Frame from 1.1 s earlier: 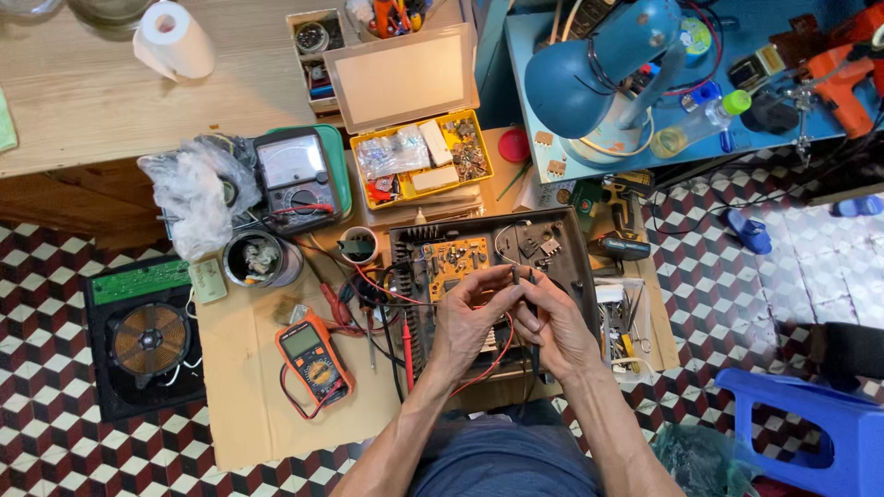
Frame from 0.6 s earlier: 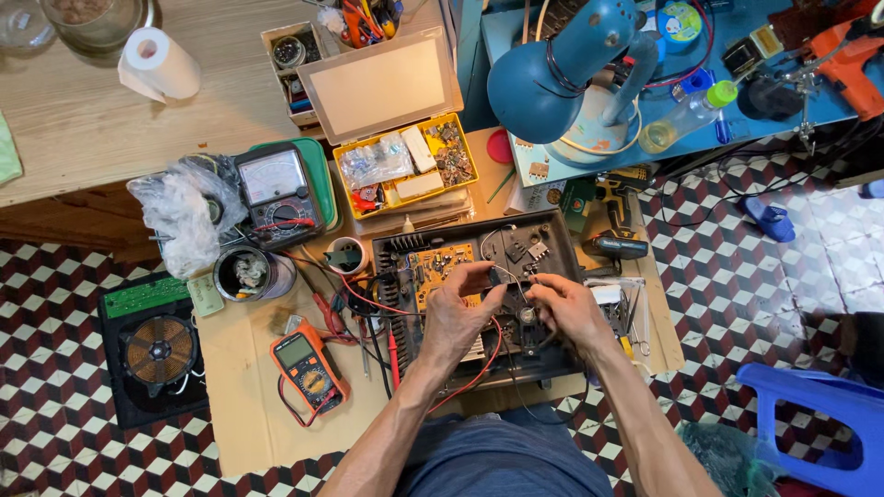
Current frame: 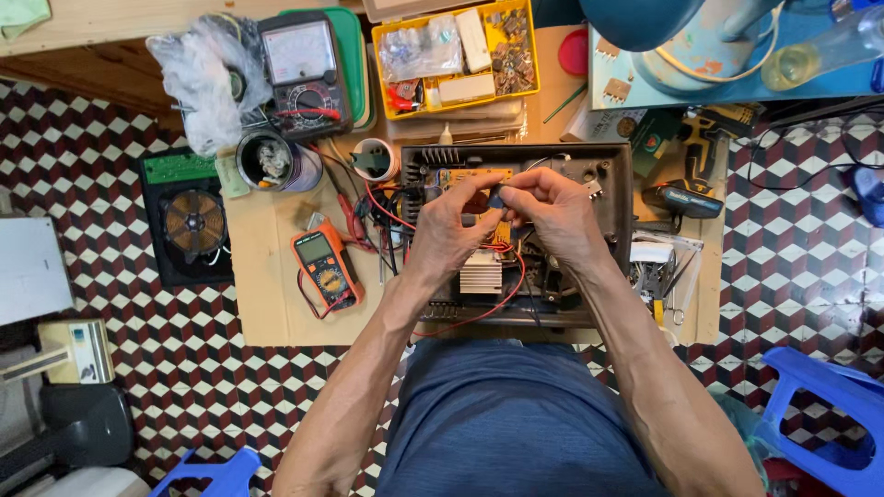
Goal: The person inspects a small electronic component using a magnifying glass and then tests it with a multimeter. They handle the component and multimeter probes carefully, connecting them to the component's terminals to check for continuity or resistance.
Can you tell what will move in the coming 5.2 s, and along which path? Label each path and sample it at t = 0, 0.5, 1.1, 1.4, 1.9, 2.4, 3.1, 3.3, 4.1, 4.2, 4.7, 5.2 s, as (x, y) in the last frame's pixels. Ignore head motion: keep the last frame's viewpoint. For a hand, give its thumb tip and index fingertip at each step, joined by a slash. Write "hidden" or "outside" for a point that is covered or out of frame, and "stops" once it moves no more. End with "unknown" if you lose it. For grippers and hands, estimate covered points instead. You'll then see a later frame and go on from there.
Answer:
small dark blue-grey electronic component: (496, 199) (524, 263) (520, 282) (561, 257) hidden hidden hidden hidden (513, 295) (508, 294) (476, 279) (444, 268)
red multimeter probe: (409, 254) (409, 254) (409, 254) (409, 254) (420, 270) (417, 270) (417, 269) (414, 268) (422, 275) (423, 274) (419, 274) (399, 263)
red and black wire bundle: (495, 247) (470, 244) (490, 226) (499, 193) stops
left hand: (500, 211)/(497, 176) (453, 258)/(453, 242) (482, 231)/(482, 220) (494, 208)/(494, 181) (470, 279)/(455, 268) (472, 273)/(462, 272) (470, 272)/(460, 270) (470, 271)/(460, 269) (491, 283)/(492, 282) (497, 287)/(502, 289) (479, 285)/(473, 277) (434, 249)/(447, 247)
right hand: (508, 192)/(506, 188) (530, 259)/(527, 253) (525, 271)/(524, 267) (566, 245)/(564, 243) (525, 269)/(523, 257) (518, 269)/(524, 260) (519, 253)/(526, 252) (517, 254)/(526, 257) (519, 287)/(517, 282) (516, 282)/(514, 282) (514, 278)/(504, 274) (543, 250)/(536, 255)

